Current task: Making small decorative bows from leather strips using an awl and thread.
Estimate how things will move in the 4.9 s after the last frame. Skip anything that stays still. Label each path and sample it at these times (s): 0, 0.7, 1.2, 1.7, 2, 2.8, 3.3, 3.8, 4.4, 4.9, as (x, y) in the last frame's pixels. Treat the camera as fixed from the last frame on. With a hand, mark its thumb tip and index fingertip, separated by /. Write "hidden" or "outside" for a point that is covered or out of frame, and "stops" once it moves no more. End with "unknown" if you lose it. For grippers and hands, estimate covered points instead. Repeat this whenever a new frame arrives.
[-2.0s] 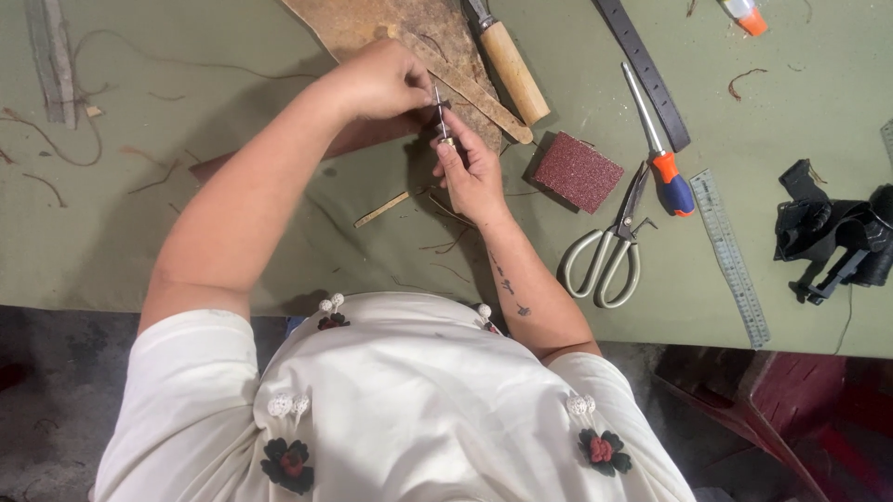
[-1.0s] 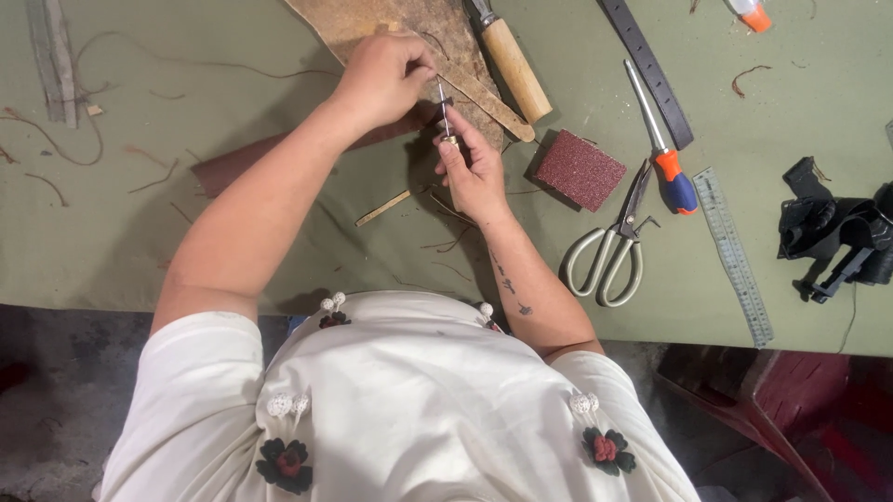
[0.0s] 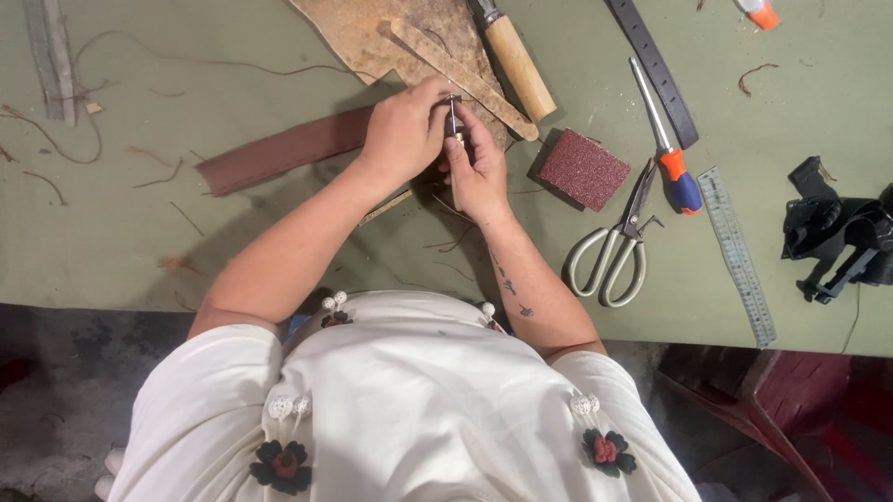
brown leather strip: (324, 138) (324, 136) (325, 135) (326, 136) (325, 133) (318, 127) (323, 128) (322, 128) (302, 127) (277, 139)
wooden-handled awl: (456, 138) (456, 144) (456, 148) (462, 153) (461, 151) (460, 147) (461, 143) (541, 178) (748, 244) (814, 303)
long brown thread: (209, 61) (211, 63) (211, 62) (212, 62) (216, 61) (218, 64) (240, 66) (323, 95) (673, 187) (666, 197)
left hand: (440, 106)/(449, 96) (442, 107)/(445, 111) (438, 89)/(444, 97) (441, 91)/(444, 104) (442, 91)/(441, 104) (440, 88)/(441, 105) (443, 93)/(435, 114) (444, 93)/(437, 114) (419, 84)/(423, 91) (411, 71)/(405, 82)
right hand: (449, 140)/(455, 106) (448, 144)/(456, 110) (444, 154)/(453, 105) (453, 159)/(454, 105) (456, 159)/(455, 105) (454, 150)/(453, 110) (454, 145)/(455, 112) (545, 148)/(558, 110) (800, 221)/(824, 204) (875, 315)/outside

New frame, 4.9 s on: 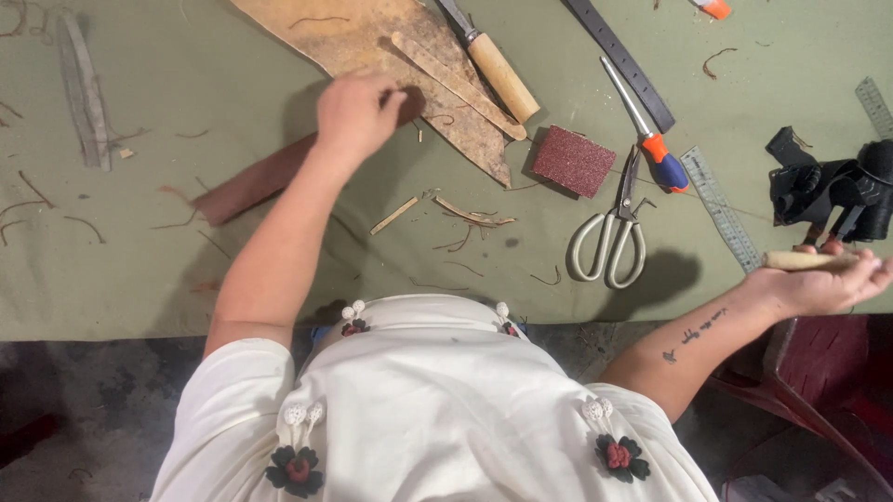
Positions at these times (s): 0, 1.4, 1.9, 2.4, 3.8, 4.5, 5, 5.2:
brown leather strip: (293, 165) (416, 194) (425, 205) (429, 209) (464, 124) (462, 120) stops
wooden-handled awl: (812, 261) (459, 189) (462, 191) (463, 196) (497, 168) (444, 175) stops
long brown thread: (656, 181) (490, 128) (467, 115) (463, 112) (559, 123) stops
left hand: (408, 91)/(403, 102) (422, 106)/(433, 83) (421, 110)/(449, 93) (415, 120)/(441, 114) (399, 119)/(397, 125) (401, 122)/(402, 130) (411, 121)/(411, 128) (412, 123)/(413, 130)
right hand: (871, 264)/(888, 254) (437, 143)/(442, 135) (430, 158)/(430, 155) (430, 166)/(431, 161) (496, 159)/(492, 123) (433, 179)/(427, 154) stops

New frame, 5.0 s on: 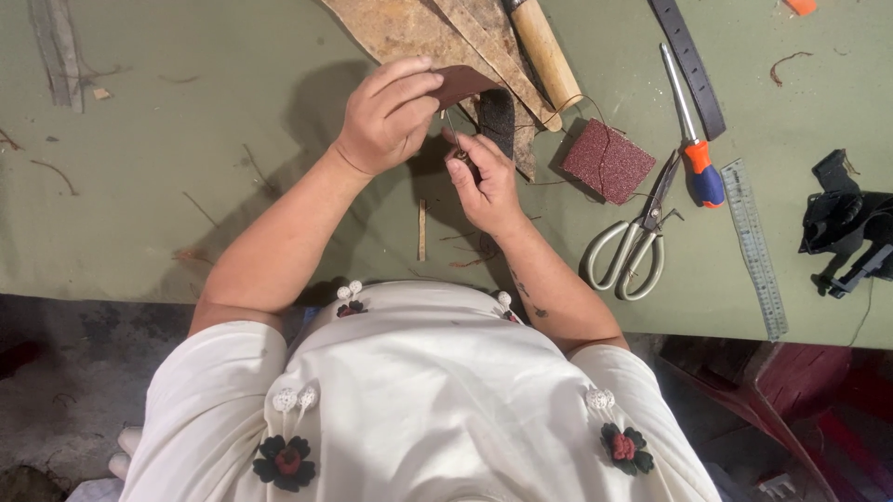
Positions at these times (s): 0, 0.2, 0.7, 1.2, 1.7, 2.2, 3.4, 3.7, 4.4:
left hand: (432, 98)/(431, 104) (433, 100)/(434, 107) (440, 105)/(439, 115) (442, 109)/(437, 123) (446, 113)/(437, 127) (445, 103)/(438, 100) (455, 122)/(449, 120) (451, 115)/(441, 117) (445, 113)/(443, 112)
right hand: (451, 161)/(446, 132) (452, 161)/(449, 130) (455, 159)/(452, 131) (460, 160)/(455, 129) (460, 159)/(455, 124) (452, 153)/(460, 115) (456, 157)/(463, 120) stops

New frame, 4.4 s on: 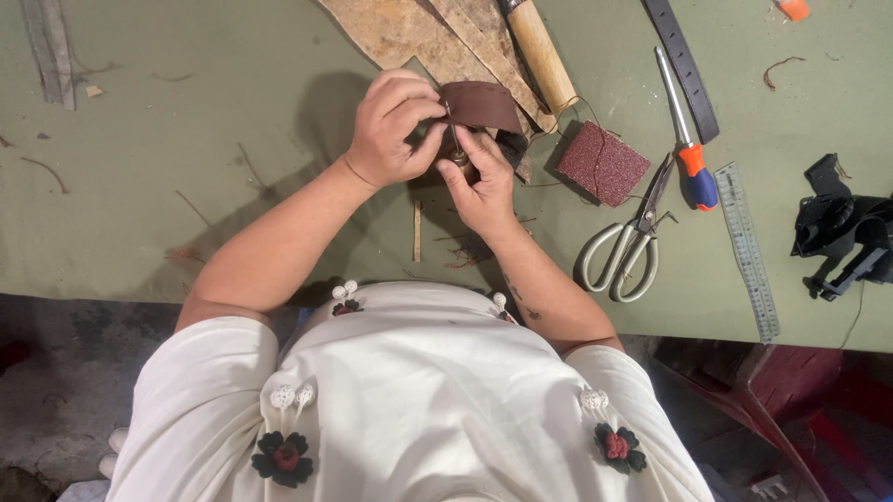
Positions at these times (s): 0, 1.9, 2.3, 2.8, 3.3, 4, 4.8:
long brown thread: (600, 123) hidden (595, 66) stops
right hand: (443, 164)/(459, 127) (458, 144)/(458, 114) (459, 151)/(464, 119) (458, 154)/(463, 120) (451, 152)/(453, 114) stops

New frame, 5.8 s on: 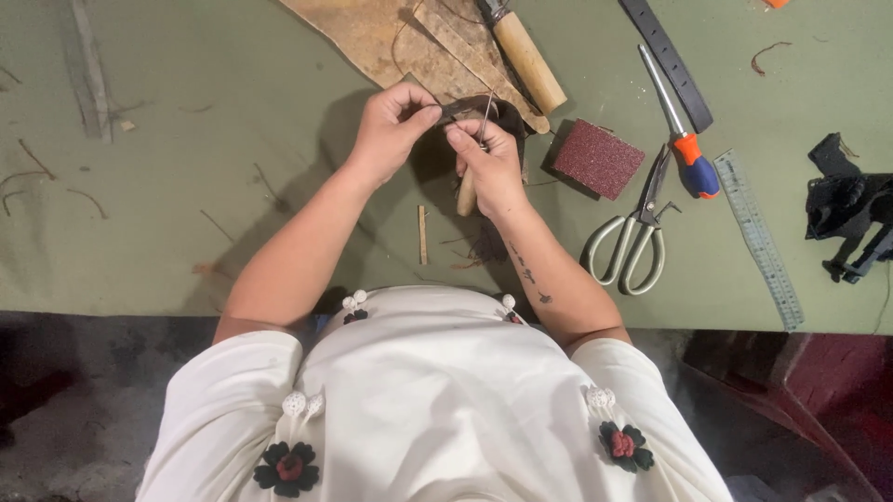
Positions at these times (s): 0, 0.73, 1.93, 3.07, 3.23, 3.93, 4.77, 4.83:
brown leather strip: (508, 119) (504, 135) (86, 99) (475, 137) (426, 133) (424, 126) (352, 125) (403, 101)
wooden-handled awl: (473, 170) (656, 221) (648, 208) (530, 160) (529, 162) (514, 169) (501, 144) (505, 144)
long brown thread: (405, 35) (555, 138) (392, 151) (432, 134) (340, 195) (217, 155) (199, 152) (199, 152)
left hand: (440, 109)/(434, 113) (425, 100)/(422, 108) outside (398, 180)/(409, 182) (294, 175)/(314, 175) (88, 73)/(37, 52) (441, 76)/(448, 81) (429, 70)/(432, 78)
right hand: (453, 131)/(452, 134) (678, 187)/(683, 200) (678, 142)/(688, 133) (542, 102)/(546, 113) (545, 104)/(548, 113) (517, 114)/(528, 99) (477, 134)/(520, 85) (484, 132)/(521, 86)

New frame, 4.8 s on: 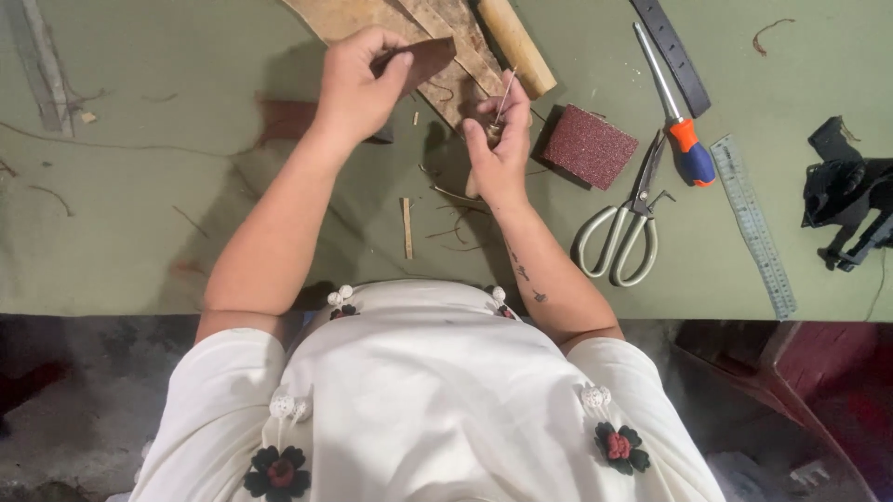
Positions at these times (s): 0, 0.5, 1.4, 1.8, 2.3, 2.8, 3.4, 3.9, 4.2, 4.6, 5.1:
brown leather strip: (384, 91) (381, 125) (384, 127) (384, 125) (319, 118) (313, 120) (326, 119) (341, 120) (341, 121) (380, 93) (308, 123)
wooden-handled awl: (493, 135) (439, 133) (442, 133) (443, 131) (438, 129) (444, 122) (453, 127) (463, 129) (463, 130) (485, 117) (445, 142)
left hand: (410, 57)/(414, 65) (410, 72)/(415, 72) (409, 74)/(424, 70) (409, 77)/(424, 72) (416, 84)/(421, 73) (430, 73)/(436, 62) (439, 71)/(433, 77) (445, 87)/(437, 90) (452, 95)/(448, 92) (362, 108)/(373, 93) (178, 162)/(192, 128)
right hand: (471, 122)/(509, 73) (427, 139)/(437, 93) (431, 140)/(436, 102) (433, 137)/(438, 100) (435, 138)/(437, 101) (442, 128)/(444, 93) (444, 124)/(446, 93) (448, 124)/(449, 95) (449, 126)/(452, 95) (477, 112)/(485, 82) (434, 143)/(435, 113)

